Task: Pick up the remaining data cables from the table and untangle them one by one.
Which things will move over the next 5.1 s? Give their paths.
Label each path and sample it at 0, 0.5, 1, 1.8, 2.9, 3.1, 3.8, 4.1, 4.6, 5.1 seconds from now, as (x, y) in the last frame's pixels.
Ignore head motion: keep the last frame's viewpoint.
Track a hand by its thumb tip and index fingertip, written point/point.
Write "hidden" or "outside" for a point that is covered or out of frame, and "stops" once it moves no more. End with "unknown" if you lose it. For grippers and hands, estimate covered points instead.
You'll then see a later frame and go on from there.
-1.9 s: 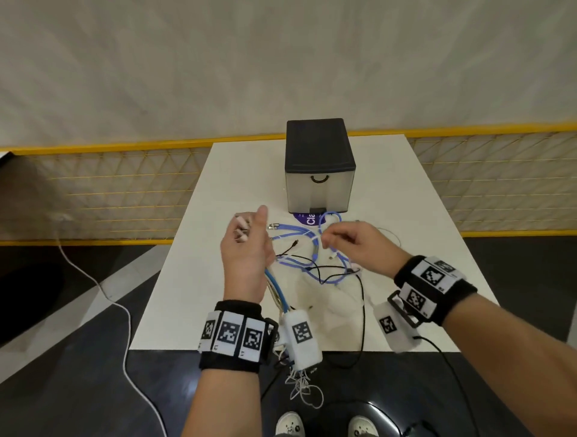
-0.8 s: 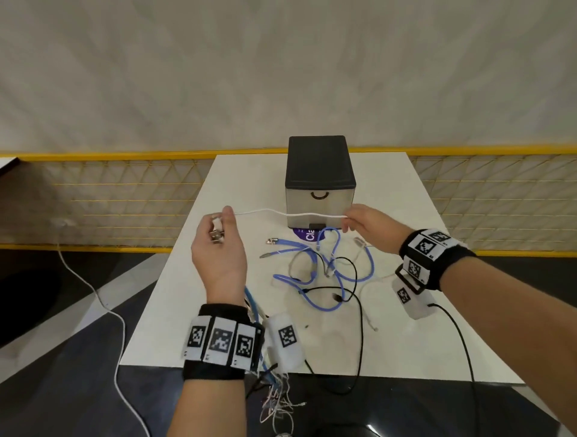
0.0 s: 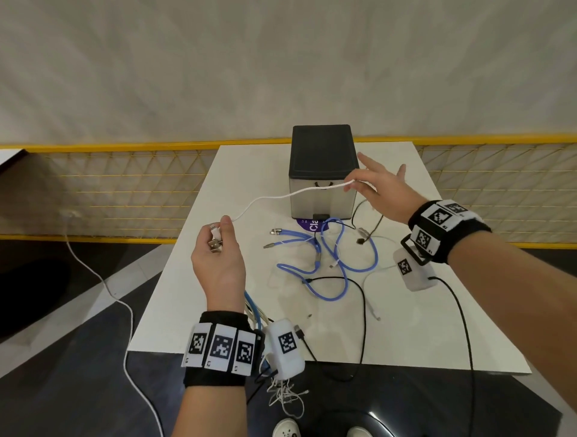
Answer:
bundle of data cables: (254, 312) (257, 315) (258, 333) (277, 363) (288, 310) (268, 295) (263, 325) (265, 342) (327, 352) (330, 339)
white data cable: (339, 186) (356, 201) (367, 289) (299, 341) (300, 289) (291, 279) (289, 316) (290, 326) hidden hidden
long black data cable: (364, 335) (364, 335) (364, 335) (363, 327) (311, 291) (318, 294) (306, 366) (315, 388) hidden hidden
left hand: (224, 214)/(233, 230) (233, 218)/(241, 233) (267, 234)/(271, 248) (301, 272)/(300, 281) (281, 228)/(285, 227) (250, 213)/(259, 219) (254, 232)/(260, 253) (262, 246)/(265, 264) (330, 258)/(332, 280) (329, 259)/(330, 261)
right hand: (355, 183)/(345, 191) (358, 185)/(346, 186) (384, 328)/(391, 337) (337, 380)/(336, 368) (314, 302)/(321, 302) (331, 313)/(334, 326) (311, 404)/(320, 406) (327, 404)/(315, 381) (293, 314)/(303, 318) (296, 293)/(299, 301)

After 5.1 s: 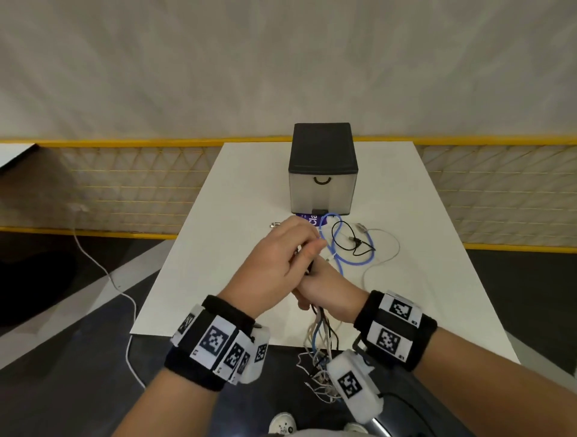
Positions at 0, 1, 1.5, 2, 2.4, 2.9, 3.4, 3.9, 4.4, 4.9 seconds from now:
bundle of data cables: (319, 317) (270, 280) (274, 274) (275, 280) (288, 281) (256, 277) (255, 283) (243, 289) (264, 279) (265, 274)
thin off-white data cable: (399, 245) (399, 245) (399, 244) (386, 225) (385, 227) (316, 256) (302, 227) (290, 191) (275, 188) (276, 192)
left hand: (319, 241)/(321, 244) (248, 184)/(250, 182) (283, 208)/(274, 218) (275, 209)/(275, 215) (298, 204)/(299, 217) (216, 207)/(215, 218) (262, 202)/(258, 209) (238, 202)/(239, 206) (265, 191)/(273, 191) (262, 180)/(263, 182)
right hand: (289, 276)/(291, 283) (296, 344)/(289, 328) (337, 257)/(328, 254) (313, 202)/(311, 200) (309, 220)/(303, 215) (331, 261)/(325, 273) (321, 216)/(319, 222) (333, 209)/(331, 220) (291, 199)/(290, 209) (317, 210)/(318, 218)

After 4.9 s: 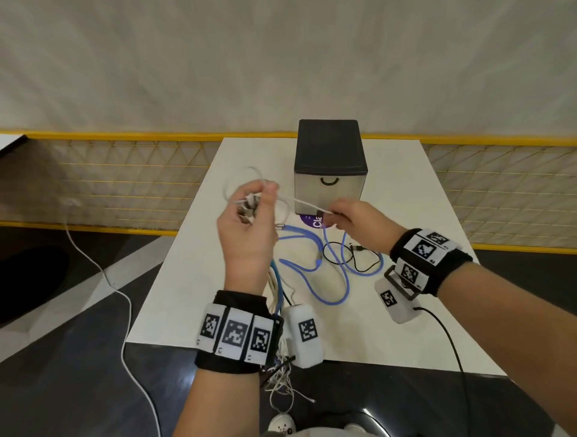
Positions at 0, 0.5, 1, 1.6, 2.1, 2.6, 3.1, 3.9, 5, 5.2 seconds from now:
bundle of data cables: (276, 290) (283, 296) (252, 294) (247, 343) (290, 353) (290, 332) (293, 319) (277, 309) (246, 311) (266, 321)
thin off-white data cable: (287, 198) (315, 194) (280, 193) (320, 410) outside hidden hidden hidden hidden hidden
short black data cable: (352, 256) (352, 256) (352, 256) (352, 256) (352, 256) (352, 256) (352, 256) (350, 247) (369, 304) (341, 366)
left hand: (273, 186)/(274, 189) (314, 211)/(301, 230) (242, 192)/(250, 208) (276, 255)/(279, 255) (306, 259)/(307, 266) (275, 235)/(279, 246) (287, 220)/(287, 222) (269, 223)/(264, 233) (204, 213)/(220, 211) (245, 215)/(259, 217)
right hand: (328, 216)/(328, 224) (302, 203)/(290, 191) (323, 214)/(324, 225) (331, 363)/(331, 365) (284, 326)/(276, 322) (327, 381)/(311, 366) (321, 366)/(303, 356) (354, 240)/(348, 231) (386, 291)/(375, 303) (368, 358)/(355, 366)

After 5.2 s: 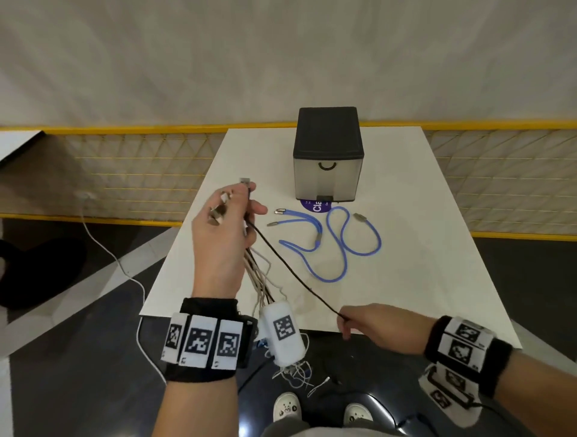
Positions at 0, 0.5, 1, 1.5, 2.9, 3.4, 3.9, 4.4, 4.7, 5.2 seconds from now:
bundle of data cables: (259, 280) (297, 296) (290, 294) (291, 281) (284, 259) (308, 254) (277, 257) (285, 269) (299, 282) (223, 252)
blue data cable: (327, 241) (327, 241) (327, 241) (327, 241) (331, 243) (328, 221) (330, 248) (370, 222) (355, 261) (314, 230)
left hand: (239, 186)/(252, 188) (310, 214)/(323, 199) (281, 187)/(301, 199) (288, 184)/(304, 192) (289, 189)/(275, 194) (319, 169)/(316, 182) (298, 182)/(286, 167) (292, 186)/(293, 181) (340, 224)/(344, 192) (226, 165)/(224, 151)
right hand: (358, 324)/(346, 331) (274, 281)/(271, 273) (264, 253)/(274, 257) (266, 234)/(270, 240) (372, 247)/(381, 240) (330, 225)/(329, 214) (350, 238)/(362, 260) (382, 218)/(386, 235) (351, 211)/(354, 231) (345, 257)/(349, 275)

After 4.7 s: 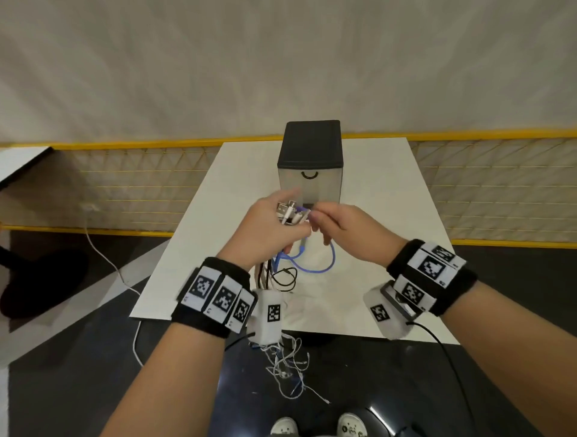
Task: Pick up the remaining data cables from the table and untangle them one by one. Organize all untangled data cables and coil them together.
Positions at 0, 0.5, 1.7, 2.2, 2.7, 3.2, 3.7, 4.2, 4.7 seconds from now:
bundle of data cables: (265, 278) (196, 250) (206, 261) (209, 269) (222, 325) (244, 261) (274, 282) (294, 276) (321, 280)
blue data cable: (314, 257) (277, 230) (249, 240) (264, 296) (256, 303) (272, 290) hidden hidden hidden
left hand: (303, 224)/(307, 195) (199, 172)/(196, 160) (228, 185)/(225, 184) (252, 218)/(255, 196) (252, 275)/(278, 248) (278, 201)/(274, 192) (282, 171)/(287, 200) (305, 187)/(299, 190) (326, 254)/(333, 208)
right hand: (313, 212)/(317, 230) (316, 258)/(320, 274) (272, 246)/(257, 245) (294, 319)/(279, 328) (308, 260)/(295, 257) (239, 264)/(240, 236) (265, 233)/(272, 237) (269, 243)/(272, 240) (296, 245)/(289, 234)

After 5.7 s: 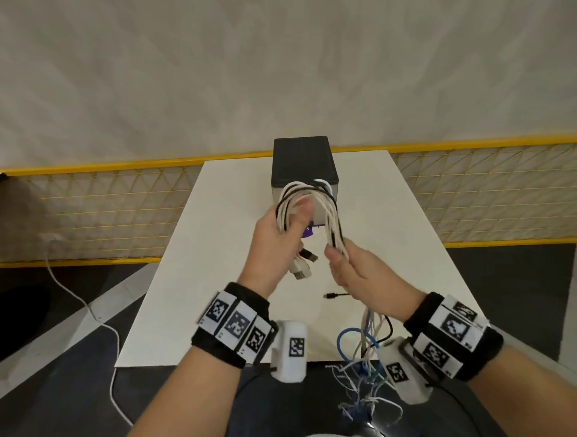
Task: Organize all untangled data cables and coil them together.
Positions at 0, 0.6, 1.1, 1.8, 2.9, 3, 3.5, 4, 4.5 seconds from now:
bundle of data cables: (333, 225) (316, 254) (310, 264) (345, 244) (317, 253) (313, 250) (317, 251) (301, 234) (303, 250)
left hand: (313, 201)/(314, 211) (319, 211)/(321, 226) (305, 199)/(294, 217) (335, 254)/(334, 245) (295, 243)/(308, 230) (290, 241)/(301, 229) (305, 243)/(315, 226) (310, 242)/(294, 243) (332, 245)/(316, 231)
right hand: (326, 248)/(332, 263) (305, 273)/(318, 281) (343, 275)/(346, 280) (342, 252)/(337, 222) (366, 274)/(365, 289) (382, 288)/(375, 295) (308, 270)/(304, 250) (318, 228)/(312, 247) (315, 231)/(291, 226)

